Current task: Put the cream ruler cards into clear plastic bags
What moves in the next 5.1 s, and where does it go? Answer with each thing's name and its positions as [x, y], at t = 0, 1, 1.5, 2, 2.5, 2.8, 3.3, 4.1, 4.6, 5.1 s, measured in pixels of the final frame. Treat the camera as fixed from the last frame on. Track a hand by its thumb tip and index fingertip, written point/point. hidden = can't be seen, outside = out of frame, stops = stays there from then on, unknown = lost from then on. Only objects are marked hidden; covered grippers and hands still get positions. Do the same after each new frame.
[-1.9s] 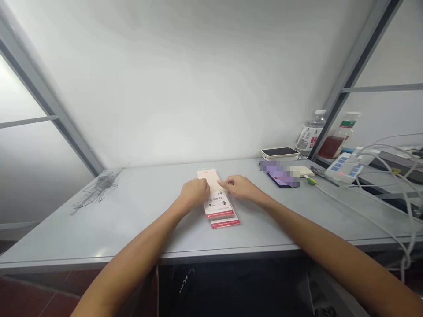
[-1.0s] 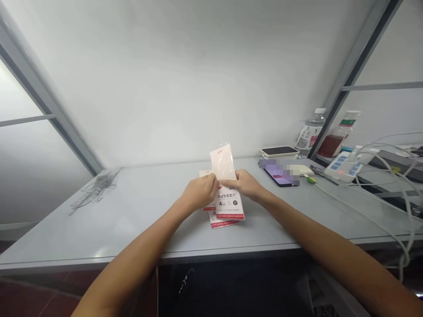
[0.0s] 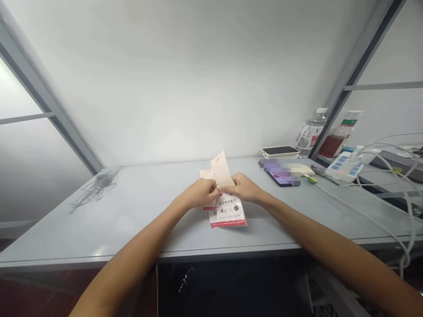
cream ruler card with red trim: [226, 188] [230, 187] [229, 189] [231, 189] [231, 183] [231, 178] [235, 180] [236, 178] [237, 181] [235, 183]
clear plastic snap bag: [226, 188] [229, 187] [228, 189] [229, 189] [229, 184] [229, 178] [231, 180] [232, 179] [232, 182] [231, 185]
left hand: [217, 191]/[214, 197] [218, 189]/[215, 197] [216, 192]/[212, 200] [217, 192]/[210, 198] [218, 186]/[216, 196] [219, 182]/[215, 189] [220, 184]/[217, 190] [222, 182]/[218, 188] [223, 183]/[215, 195] [222, 187]/[215, 196]
right hand: [224, 191]/[224, 195] [227, 190]/[226, 192] [227, 192]/[226, 194] [226, 192]/[226, 194] [225, 186]/[227, 190] [222, 181]/[222, 184] [224, 181]/[223, 182] [225, 179]/[227, 184] [225, 183]/[226, 186] [227, 188]/[230, 190]

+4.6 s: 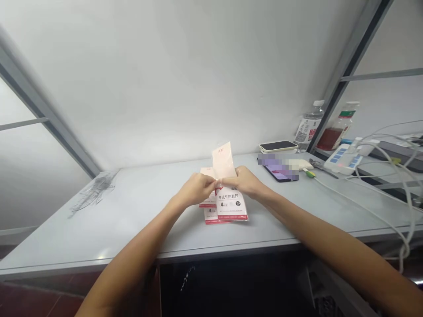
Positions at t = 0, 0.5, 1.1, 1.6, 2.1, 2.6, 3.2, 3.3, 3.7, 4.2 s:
cream ruler card with red trim: [227, 181] [226, 184] [226, 175] [222, 172] [188, 190] stops
cream ruler card with red trim: [210, 186] [210, 186] [210, 186] [210, 186] [210, 186] [212, 187] [212, 181] [211, 177] [225, 177] [225, 180]
clear plastic snap bag: [227, 181] [227, 184] [224, 172] [225, 172] [245, 180] [245, 184] [245, 184] hidden hidden hidden
clear plastic snap bag: [210, 186] [210, 186] [210, 186] [210, 186] [210, 186] [212, 187] [212, 181] [211, 176] [225, 177] [225, 179]
left hand: [219, 182]/[211, 195] [218, 186]/[212, 195] [208, 174]/[205, 162] [211, 165]/[210, 172] [180, 187]/[178, 188] [213, 185]/[204, 189] [206, 181]/[204, 186] [208, 178]/[206, 184] [216, 182]/[211, 186] [217, 179]/[213, 186]
right hand: [221, 182]/[222, 185] [223, 187]/[226, 189] [221, 174]/[216, 173] [223, 171]/[219, 173] [237, 180]/[245, 168] [230, 176]/[233, 167] [219, 175]/[220, 168] [218, 175]/[223, 162] [219, 176]/[218, 176] [218, 180]/[220, 183]

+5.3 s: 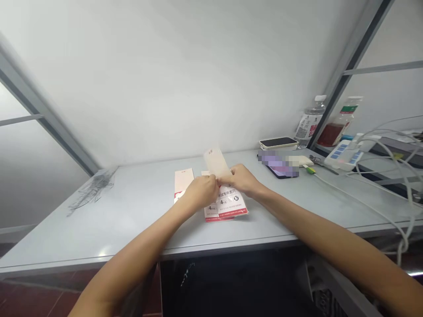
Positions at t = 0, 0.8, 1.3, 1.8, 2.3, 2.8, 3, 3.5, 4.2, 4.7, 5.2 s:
cream ruler card with red trim: [225, 180] [223, 179] [222, 177] [224, 175] [225, 177] [223, 179] [222, 177] [223, 170] [221, 167] [188, 186] [186, 185]
clear plastic snap bag: [225, 180] [223, 179] [222, 176] [224, 174] [225, 176] [223, 178] [222, 176] [223, 168] [222, 165] [245, 178] [245, 180]
left hand: [215, 183]/[213, 190] [215, 182]/[214, 187] [215, 181]/[214, 186] [215, 177]/[213, 183] [217, 179]/[214, 188] [217, 181]/[213, 188] [215, 180]/[213, 187] [208, 173]/[206, 179] [213, 165]/[211, 173] [179, 186]/[178, 186] [212, 186]/[206, 189]
right hand: [219, 183]/[224, 186] [219, 180]/[224, 181] [218, 178]/[225, 179] [218, 176]/[221, 179] [218, 179]/[227, 184] [217, 181]/[221, 182] [217, 181]/[220, 181] [218, 174]/[216, 173] [221, 167]/[218, 170] [235, 175]/[244, 165] [224, 173]/[226, 170]

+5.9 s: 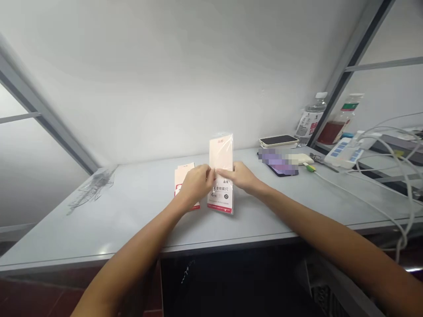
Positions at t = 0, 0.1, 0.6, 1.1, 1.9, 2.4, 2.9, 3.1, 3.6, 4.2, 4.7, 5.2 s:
left hand: [213, 173]/[212, 180] [215, 176]/[213, 184] [212, 181]/[208, 192] [215, 182]/[212, 187] [212, 179]/[212, 186] [213, 178]/[212, 185] [212, 168]/[210, 178] [213, 169]/[210, 179] [214, 175]/[214, 182] [209, 170]/[207, 178] [201, 168]/[199, 169] [209, 162]/[208, 167]
right hand: [216, 172]/[214, 176] [218, 173]/[218, 177] [220, 180]/[219, 182] [217, 181]/[217, 182] [216, 179]/[216, 177] [221, 177]/[224, 180] [218, 174]/[216, 178] [219, 170]/[223, 180] [220, 173]/[225, 183] [213, 173]/[215, 180] [219, 167]/[215, 166] [220, 167]/[215, 165]

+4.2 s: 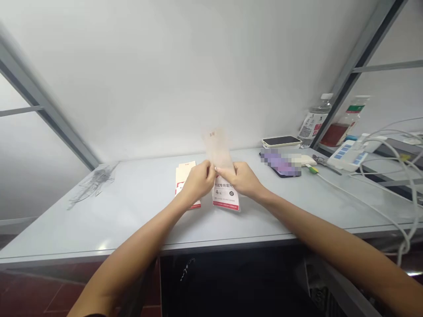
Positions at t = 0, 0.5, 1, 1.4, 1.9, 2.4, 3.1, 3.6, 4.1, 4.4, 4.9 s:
cream ruler card with red trim: [222, 170] [228, 165] [226, 166] [222, 162] [192, 180] [190, 180] [192, 180] [191, 173] [219, 148] [201, 146] [208, 146]
clear plastic snap bag: [222, 169] [227, 164] [227, 164] [232, 161] [249, 175] [250, 176] [255, 175] [255, 173] [236, 149] [232, 154] [235, 162]
left hand: [213, 168]/[211, 177] [205, 166]/[203, 167] [213, 160]/[213, 165] [214, 160]/[212, 168] [183, 181]/[180, 182] [222, 184]/[211, 192] [201, 184]/[185, 186] [196, 177]/[184, 170] [222, 162]/[225, 163] [210, 154]/[210, 154] [215, 159]/[216, 163]
right hand: [217, 171]/[219, 179] [224, 166]/[220, 164] [225, 165]/[219, 163] [228, 158]/[224, 162] [241, 169]/[249, 165] [222, 178]/[224, 183] [243, 173]/[257, 173] [251, 167]/[253, 169] [229, 162]/[227, 155] [229, 158]/[226, 158] [225, 165]/[223, 157]

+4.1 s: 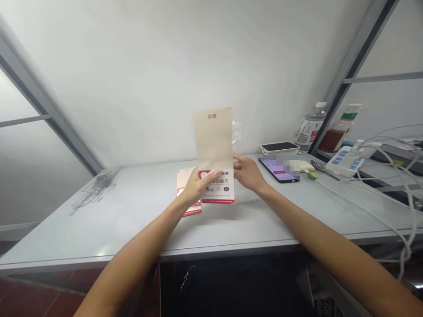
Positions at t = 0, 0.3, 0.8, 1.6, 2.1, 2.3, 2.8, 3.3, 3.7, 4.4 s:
cream ruler card with red trim: [215, 158] [199, 155] [205, 155] [191, 151] [210, 162] [211, 166] [214, 173] [215, 180] [214, 178] [214, 184]
clear plastic snap bag: [231, 157] [228, 162] [231, 169] [231, 173] [226, 174] [228, 174] [224, 175] [226, 180] stops
left hand: [218, 169]/[222, 170] [207, 162]/[209, 162] [213, 166]/[214, 170] [201, 158]/[201, 168] [215, 168]/[216, 172] [218, 172]/[217, 171] [222, 180]/[220, 179] [224, 186]/[223, 181] [221, 189]/[224, 182] [207, 161]/[205, 158]
right hand: [226, 169]/[224, 163] [225, 166]/[223, 165] [222, 172]/[220, 164] [224, 168]/[220, 166] [222, 167]/[218, 167] [222, 167]/[221, 167] [224, 166]/[225, 159] [221, 170]/[220, 162] [223, 170]/[222, 156] [221, 179]/[217, 160]

